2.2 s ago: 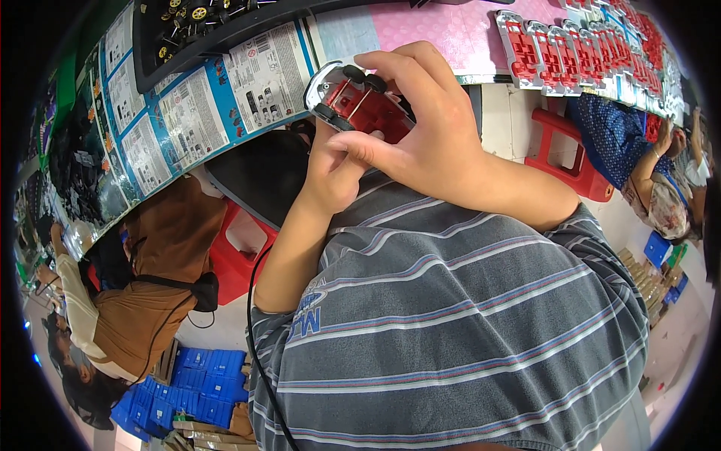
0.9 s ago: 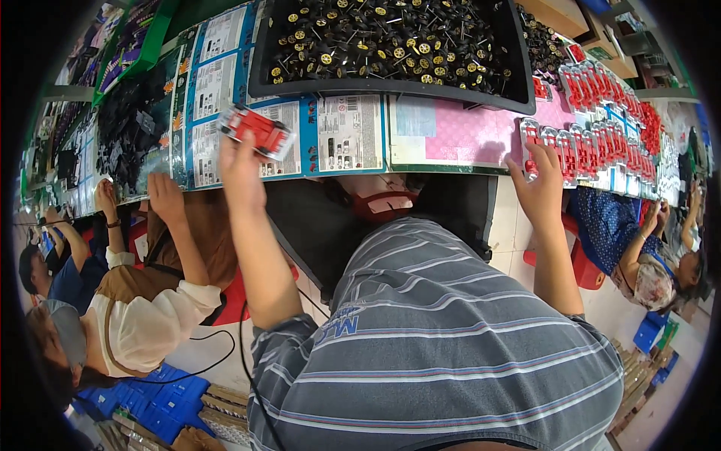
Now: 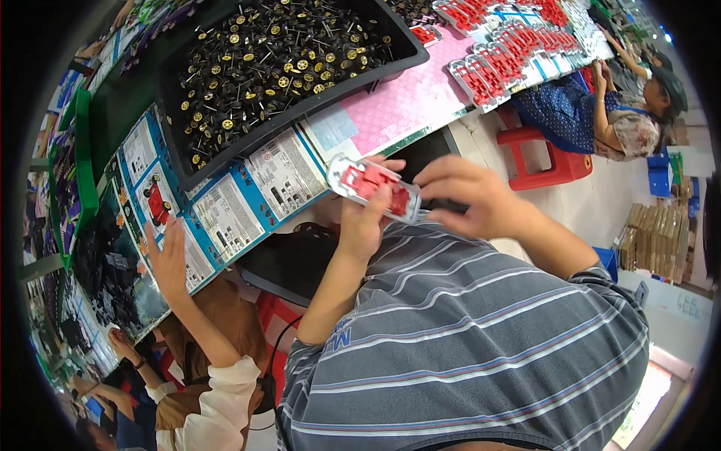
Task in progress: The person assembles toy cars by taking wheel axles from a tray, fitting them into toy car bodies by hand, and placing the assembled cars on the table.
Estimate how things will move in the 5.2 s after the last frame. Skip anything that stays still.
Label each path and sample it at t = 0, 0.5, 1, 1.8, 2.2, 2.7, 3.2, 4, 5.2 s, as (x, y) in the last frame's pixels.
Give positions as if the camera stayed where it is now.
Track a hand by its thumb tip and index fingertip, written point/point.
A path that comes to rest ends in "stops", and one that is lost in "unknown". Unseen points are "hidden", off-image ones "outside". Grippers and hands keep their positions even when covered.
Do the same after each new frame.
red and silver toy car body: (374, 189) (333, 211) (377, 156) (417, 146) (394, 160) (381, 153) (374, 152) (379, 158) (378, 160)
axle with two black wheels: hidden hidden (379, 40) (376, 144) (348, 159) (340, 158) (396, 139) (396, 167) (395, 168)
left hand: (379, 187)/(383, 158) (327, 207)/(322, 189) (365, 162)/(355, 146) (419, 161)/(406, 138) (389, 176)/(382, 146) (379, 172)/(369, 144) (374, 159)/(359, 140) (378, 168)/(355, 143) (375, 168)/(356, 145)
right hand: (434, 216)/(425, 195) (386, 43)/(381, 38) (383, 32)/(382, 32) (411, 104)/(410, 97) (437, 34)/(438, 29) (403, 35)/(402, 30) (406, 160)/(393, 112) (407, 192)/(395, 147) (405, 198)/(386, 143)

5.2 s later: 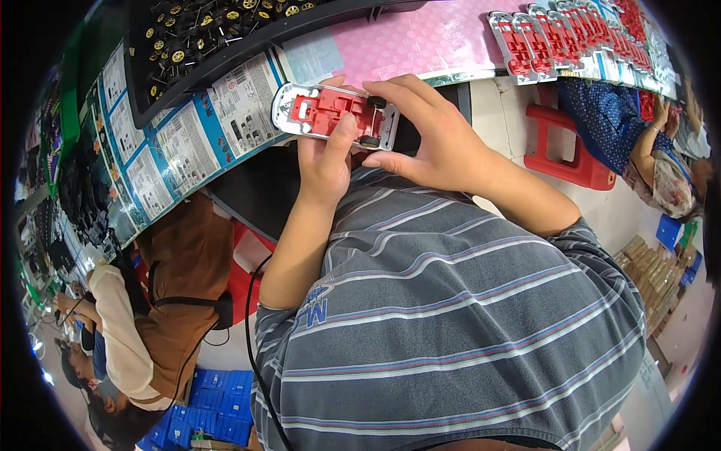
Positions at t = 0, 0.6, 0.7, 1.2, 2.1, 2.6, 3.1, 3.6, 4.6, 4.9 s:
red and silver toy car body: (336, 116) (329, 113) (328, 113) (326, 115) (337, 110) (334, 116) (335, 119) (306, 125) (297, 137) (299, 139)
axle with two black wheels: (373, 122) (365, 122) (362, 120) (360, 122) (371, 120) (368, 123) (368, 125) (344, 126) (339, 132) (341, 134)
axle with two black wheels: hidden hidden hidden hidden hidden hidden hidden (337, 90) (360, 131) (362, 133)
left hand: (348, 117)/(338, 80) (333, 113)/(332, 79) (331, 114)/(330, 80) (327, 115)/(328, 82) (346, 109)/(340, 76) (343, 118)/(338, 88) (344, 119)/(339, 90) (315, 127)/(310, 90) (306, 140)/(293, 93) (311, 142)/(295, 94)
right hand: (378, 161)/(367, 89) (424, 74)/(430, 47) (438, 49)/(443, 30) outside outside outside outside (355, 117)/(339, 61) (377, 160)/(358, 110) (378, 162)/(362, 112)

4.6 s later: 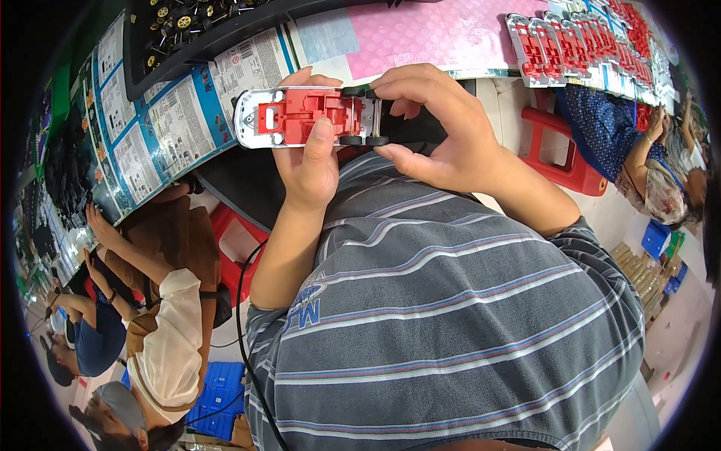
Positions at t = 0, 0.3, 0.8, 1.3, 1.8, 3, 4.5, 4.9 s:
red and silver toy car body: (306, 117) (310, 120) (311, 120) (311, 121) (311, 121) (328, 108) (262, 118) (164, 128)
axle with two black wheels: (353, 116) (355, 118) (355, 120) (356, 121) (357, 122) (375, 111) (297, 124) (186, 128)
axle with two black wheels: (377, 116) (380, 119) (377, 120) (377, 119) (380, 123) (349, 99) (235, 106) (144, 125)
right hand: (391, 148)/(380, 93) (392, 151)/(384, 96) (391, 152)/(380, 98) (388, 155)/(380, 97) (394, 156)/(382, 101) (359, 132)/(353, 65) (372, 71)/(372, 49) (389, 69)/(391, 52)

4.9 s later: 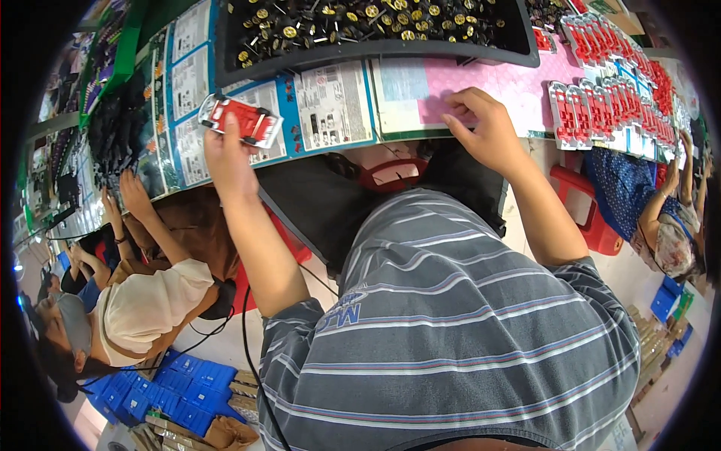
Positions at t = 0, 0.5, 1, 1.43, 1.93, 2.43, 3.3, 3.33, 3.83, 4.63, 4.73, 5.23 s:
red and silver toy car body: (241, 121) (190, 102) (187, 91) (187, 91) hidden hidden hidden hidden hidden hidden hidden hidden
red and silver toy car body: (543, 39) (543, 39) (532, 40) (567, 85) (427, 148) (404, 146) (398, 133) (396, 133) (386, 139) (379, 137) (385, 136) (396, 139)
axle with two black wheels: hidden hidden hidden hidden hidden (484, 12) (421, 153) (420, 153) (404, 159) (401, 159) (406, 159) (412, 170)
axle with two black wheels: hidden hidden hidden hidden hidden hidden hidden hidden hidden outside outside (408, 99)
left hand: (228, 113)/(233, 110) (180, 88)/(188, 99) (256, 114)/(247, 109) (418, 122)/(449, 124) (397, 118)/(440, 132) (376, 121)/(412, 113) (361, 131)/(377, 91) (358, 129)/(377, 91) (343, 128)/(376, 95) (346, 121)/(378, 93) (352, 121)/(384, 93) (364, 127)/(393, 100)
right hand: (449, 118)/(452, 104) (499, 100)/(502, 88) (534, 61)/(526, 25) (556, 93)/(576, 65) (462, 4)/outside (482, 20)/outside (417, 183)/(431, 130) (417, 183)/(431, 130) (435, 47)/(444, 30) outside outside (399, 139)/(418, 80)

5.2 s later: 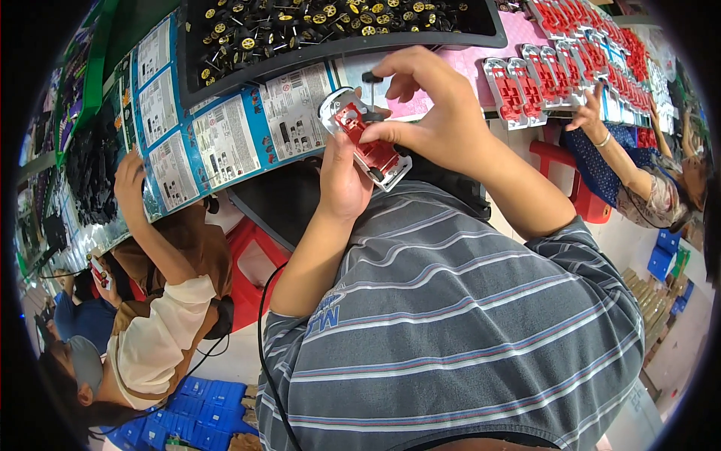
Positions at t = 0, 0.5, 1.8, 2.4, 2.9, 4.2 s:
red and silver toy car body: (365, 139) (378, 143) (350, 144) stops
axle with two black wheels: (372, 97) (370, 119) (402, 168) (400, 170) (399, 173) (398, 178)
left hand: (332, 131)/(359, 99) (332, 136)/(375, 109) (297, 156)/(326, 100) (298, 154)/(328, 100) (296, 153)/(325, 101) (283, 162)/(324, 101)
right hand: (367, 138)/(379, 76) (356, 154)/(380, 91) (396, 198)/(411, 138) (394, 199)/(408, 143) (394, 204)/(407, 143) (391, 209)/(405, 146)

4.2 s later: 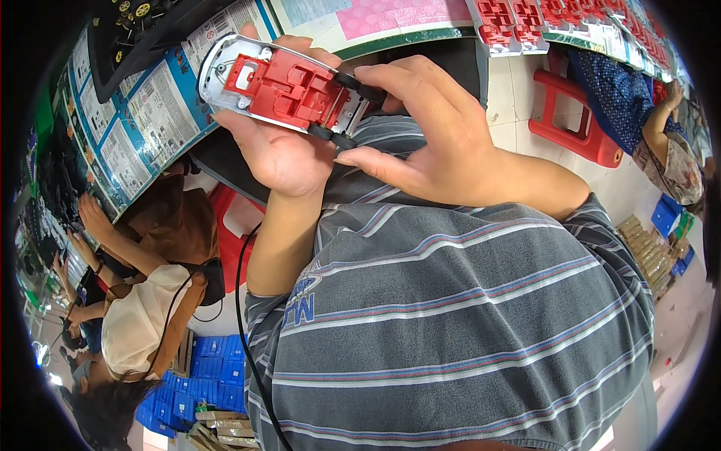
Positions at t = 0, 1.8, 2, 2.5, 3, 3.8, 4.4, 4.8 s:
red and silver toy car body: (284, 88) (200, 136) (216, 127) (214, 137) (166, 129) (106, 113) hidden hidden
red and silver toy car body: (493, 19) (493, 19) (493, 19) (493, 19) (493, 19) (485, 2) (485, 4) (362, 45)
axle with two black wheels: (333, 106) (348, 119) (352, 115) (348, 117) (269, 119) (133, 108) hidden hidden
axle with two black wheels: (357, 118) (277, 57) (282, 54) (290, 54) (221, 70) hidden hidden hidden
left hand: (198, 131)/(249, 36) (253, 98)/(307, 47) (255, 92)/(302, 36) (250, 87)/(319, 39) (200, 99)/(234, 63) (98, 101)/(115, 96) (378, 67)/(385, 63) (380, 49)/(402, 37)
right hand: (353, 161)/(360, 73) (272, 100)/(292, 22) (272, 99)/(296, 18) (293, 69)/(312, 13) (426, 7)/outside (487, 48)/(491, 2) (501, 42)/(501, 8) (435, 67)/(438, 25)

